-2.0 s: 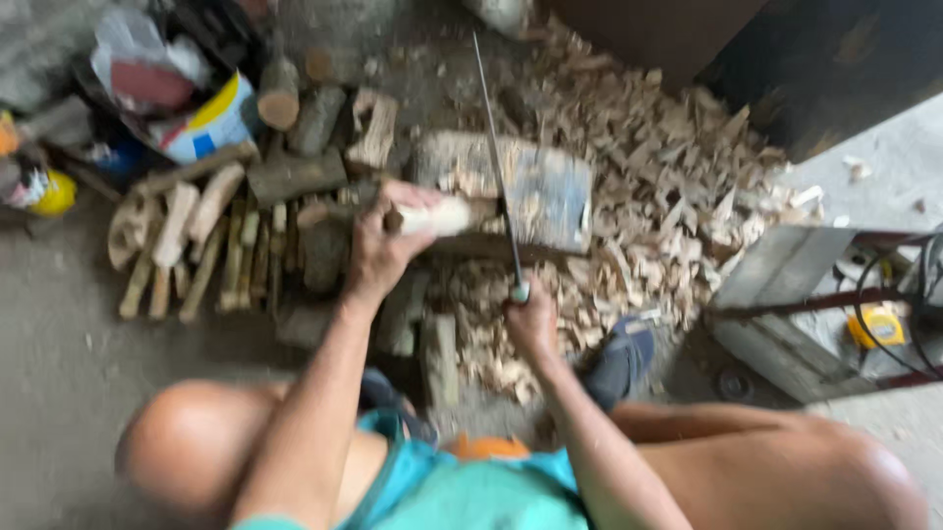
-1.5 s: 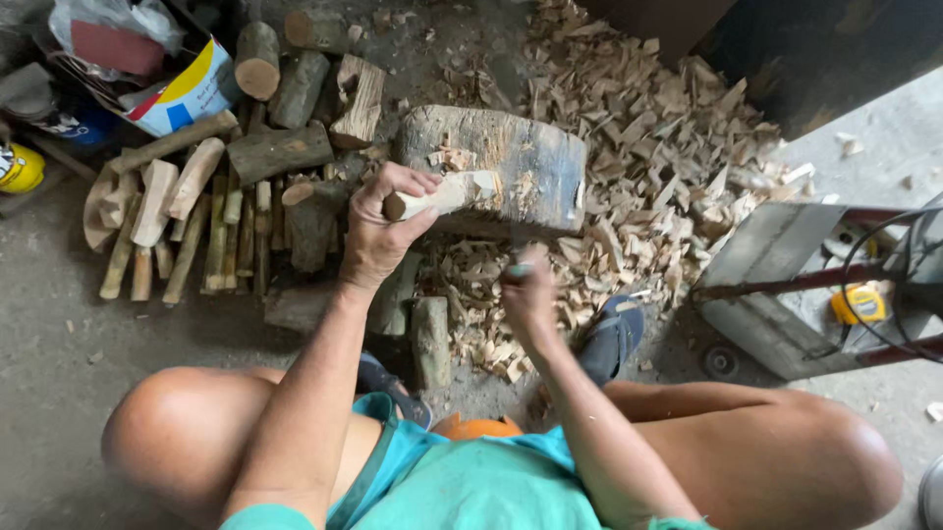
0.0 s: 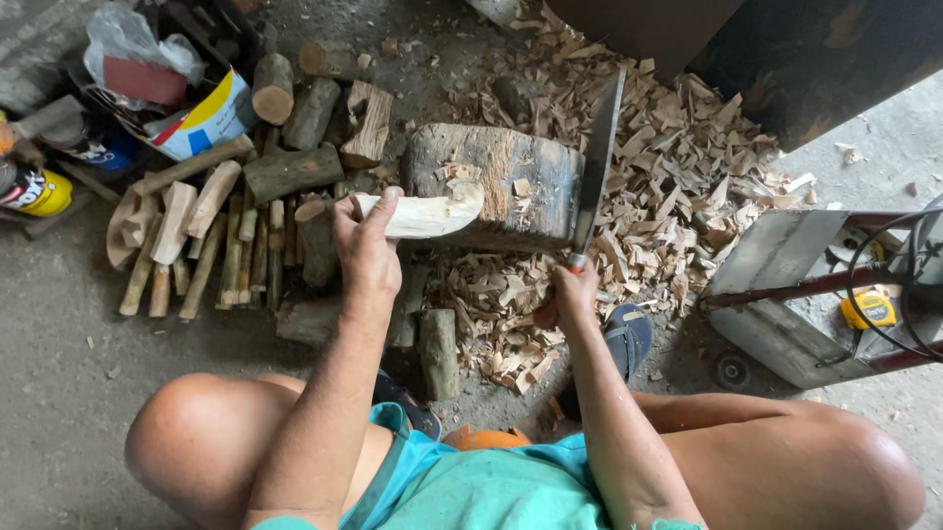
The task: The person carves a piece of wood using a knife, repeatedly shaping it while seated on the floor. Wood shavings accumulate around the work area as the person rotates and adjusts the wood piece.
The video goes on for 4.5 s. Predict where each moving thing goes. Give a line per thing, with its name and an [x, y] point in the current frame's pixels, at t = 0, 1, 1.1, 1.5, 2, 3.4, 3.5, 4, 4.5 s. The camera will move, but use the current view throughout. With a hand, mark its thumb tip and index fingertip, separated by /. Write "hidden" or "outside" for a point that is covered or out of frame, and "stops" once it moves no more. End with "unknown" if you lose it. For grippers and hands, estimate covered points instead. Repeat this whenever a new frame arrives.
long machete with orange handle: [595, 177] [503, 158] [531, 152] [495, 146] [497, 183] [519, 171] [535, 157] [512, 154] [490, 162]
pale curved wood piece: [420, 215] [451, 208] [454, 215] [447, 195] [445, 223] [443, 196] [446, 187] [444, 185] [437, 194]
left hand: [388, 192]/[369, 191] [443, 204]/[433, 203] [439, 199]/[429, 201] [434, 200]/[426, 196] [423, 197]/[412, 194] [431, 178]/[410, 176] [438, 180]/[417, 178] [438, 177]/[418, 176] [432, 182]/[411, 178]
right hand: [547, 267]/[560, 269] [522, 282]/[523, 272] [525, 275]/[532, 278] [511, 279]/[514, 266] [506, 301]/[510, 290] [525, 290]/[534, 289] [526, 267]/[535, 268] [520, 275]/[527, 279] [511, 284]/[513, 265]

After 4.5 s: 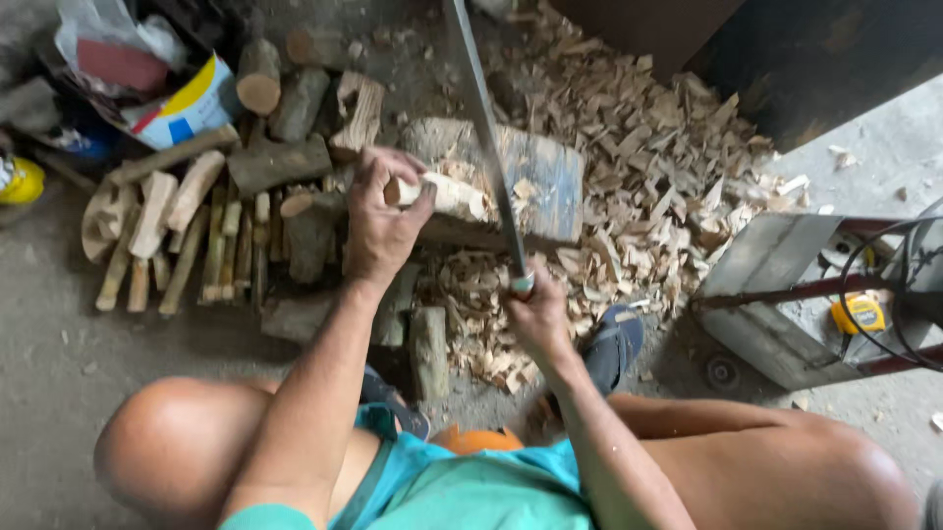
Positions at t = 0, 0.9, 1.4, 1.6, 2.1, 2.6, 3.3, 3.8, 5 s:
long machete with orange handle: [492, 159] [486, 193] [497, 159] [508, 153] [502, 183] [502, 180] [503, 184] [505, 190] [498, 179]
pale curved wood piece: [438, 194] [429, 217] [434, 201] [438, 207] [414, 202] [434, 199] [456, 224] [448, 269] [447, 291]
left hand: [432, 181]/[411, 176] [422, 210]/[397, 185] [427, 223]/[408, 196] [434, 234]/[417, 206] [391, 247]/[381, 200] [428, 254]/[440, 210] [455, 291]/[466, 218] [468, 314]/[479, 264] [407, 272]/[479, 302]
right hand: [508, 287]/[512, 268] [500, 294]/[504, 285] [518, 281]/[525, 281] [513, 275]/[523, 279] [500, 303]/[513, 293] [503, 293]/[512, 285] [501, 298]/[512, 293] stops

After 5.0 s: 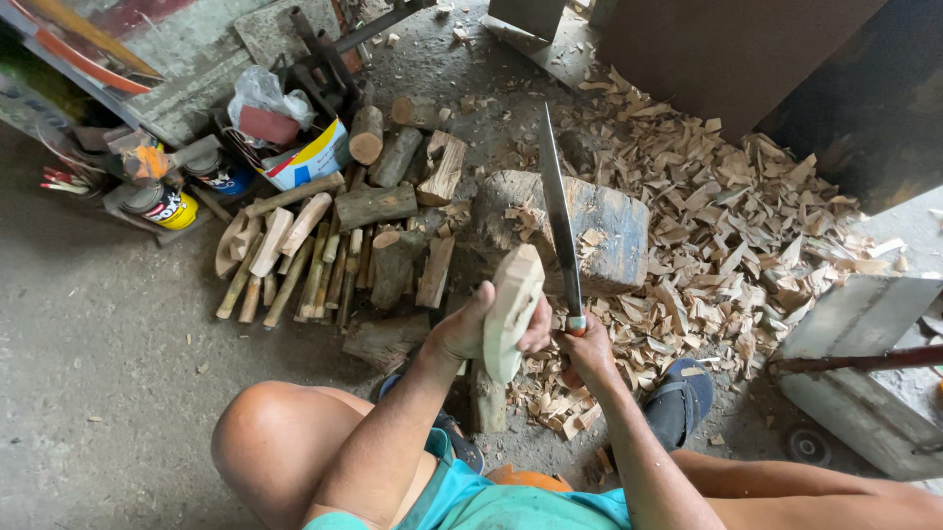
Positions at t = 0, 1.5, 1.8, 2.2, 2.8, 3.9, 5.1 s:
long machete with orange handle: [560, 228] [548, 236] [582, 233] [598, 227] [561, 225] [554, 235] [577, 196]
pale curved wood piece: [511, 309] [499, 275] [485, 267] [479, 229] [503, 244] [499, 233] [509, 238]
left hand: [478, 288]/[539, 323] [512, 262]/[510, 252] [457, 238]/[479, 221] [454, 240]/[444, 211] [501, 296]/[484, 245] [465, 226]/[504, 214] [511, 261]/[518, 229]
right hand: [557, 336]/[566, 331] [549, 336]/[560, 327] [563, 335]/[572, 329] [568, 328]/[582, 328] [555, 334]/[567, 329] [549, 337]/[562, 332] [564, 313]/[574, 318]

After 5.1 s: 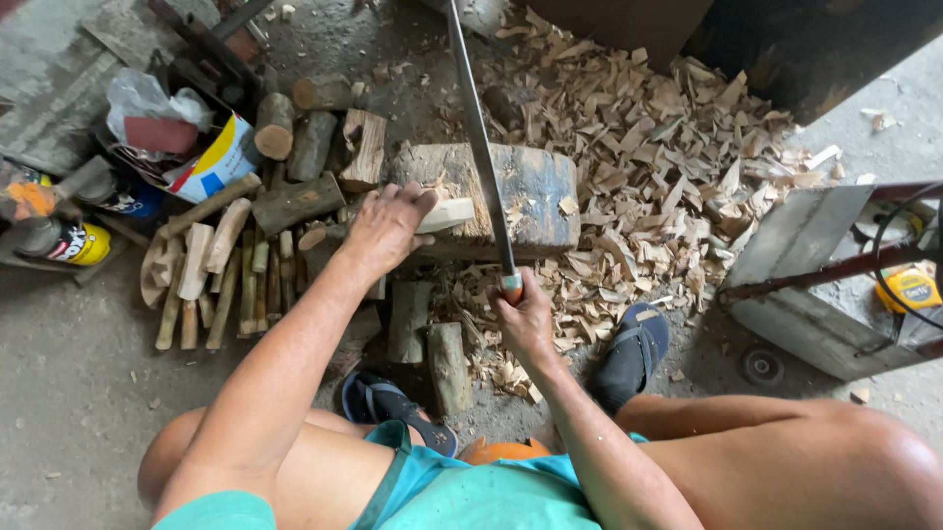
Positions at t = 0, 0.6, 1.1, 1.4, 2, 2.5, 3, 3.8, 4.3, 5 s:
long machete with orange handle: [483, 159] [474, 167] [471, 183] [617, 167] [599, 149] [620, 167] [483, 180] [472, 182] [473, 187] [557, 135]
pale curved wood piece: [420, 216] [415, 209] [412, 214] [411, 214] [412, 204] [410, 216] [411, 199] [402, 203] [401, 200] [404, 192]
left hand: [428, 241]/[428, 205] [424, 224]/[426, 197] [422, 214]/[427, 197] [438, 241]/[424, 204] [439, 231]/[432, 193] [440, 244]/[427, 210] [452, 225]/[435, 184] [432, 230]/[429, 191] [434, 228]/[429, 198] [442, 223]/[425, 191]
right hand: [490, 288]/[501, 291] [488, 295]/[495, 295] [487, 301]/[487, 286] [521, 278]/[530, 280] [550, 287]/[523, 297] [525, 276]/[529, 282] [485, 310]/[491, 300] [484, 319]/[489, 310] [477, 318]/[484, 302] [512, 274]/[520, 286]

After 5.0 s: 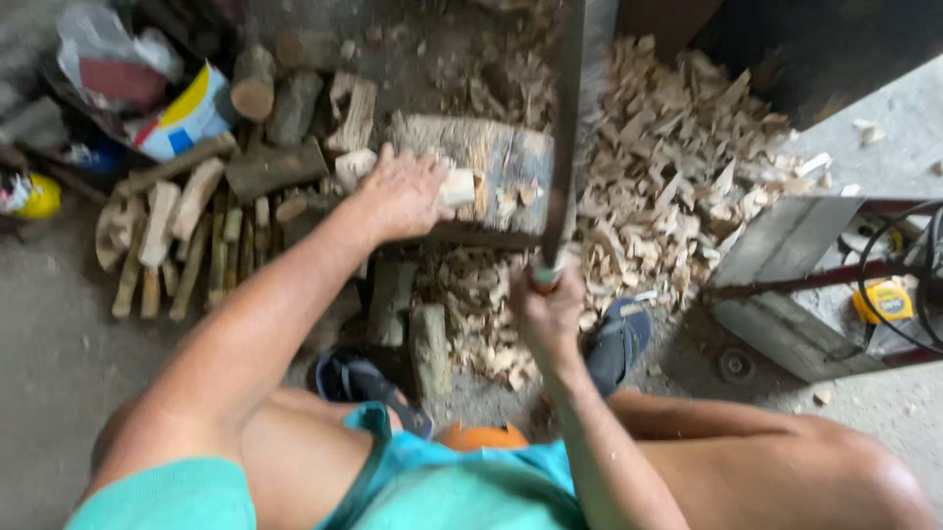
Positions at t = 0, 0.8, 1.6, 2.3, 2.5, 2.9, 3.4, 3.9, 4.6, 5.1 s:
long machete with orange handle: [575, 132] [486, 172] [486, 190] [478, 160] [680, 183] [530, 146] [482, 177] [487, 176] [564, 141] [484, 190]
pale curved wood piece: [408, 180] [408, 187] [407, 192] [403, 191] [400, 189] [408, 191] [409, 210] [401, 187] [404, 187] [409, 214]
left hand: [447, 215]/[430, 180] [412, 198]/[424, 171] [401, 215]/[433, 165] [392, 206]/[426, 167] [395, 210]/[409, 174] [409, 202]/[418, 172] [413, 198]/[433, 163] [410, 214]/[432, 184] [408, 207]/[436, 164] [403, 225]/[442, 187]
right hand: [517, 273]/[525, 286] [494, 314]/[498, 305] [483, 310]/[488, 295] [498, 296]/[501, 285] [530, 266]/[529, 274] [509, 279]/[518, 277] [497, 318]/[503, 289] [481, 324]/[486, 313] [523, 272]/[532, 271] [490, 313]/[492, 301]

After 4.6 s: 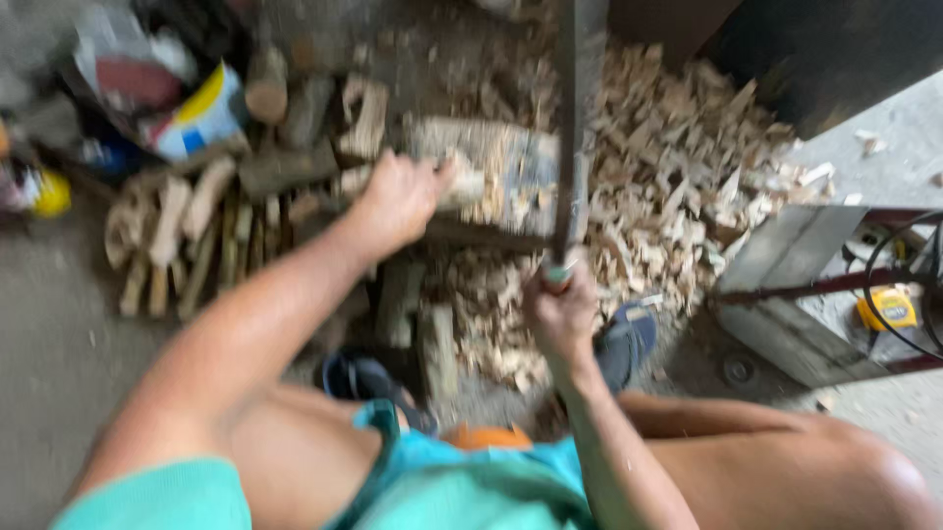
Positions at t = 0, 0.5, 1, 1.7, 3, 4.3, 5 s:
long machete with orange handle: [576, 140] [494, 189] [555, 159] [596, 178] [500, 186] hidden [496, 191]
pale curved wood piece: [415, 184] [420, 211] [430, 209] [424, 219] [434, 210] [433, 222] [430, 207]
left hand: [419, 204]/[448, 162] [413, 222]/[453, 185] [405, 214]/[434, 192] [396, 231]/[428, 204] [415, 224]/[444, 181] [419, 226]/[436, 203] [413, 215]/[425, 179]
right hand: [533, 270]/[542, 268] [498, 312]/[500, 299] [523, 291]/[531, 297] [512, 295]/[516, 297] [503, 310]/[504, 306] [511, 304]/[509, 311] [496, 310]/[497, 296]

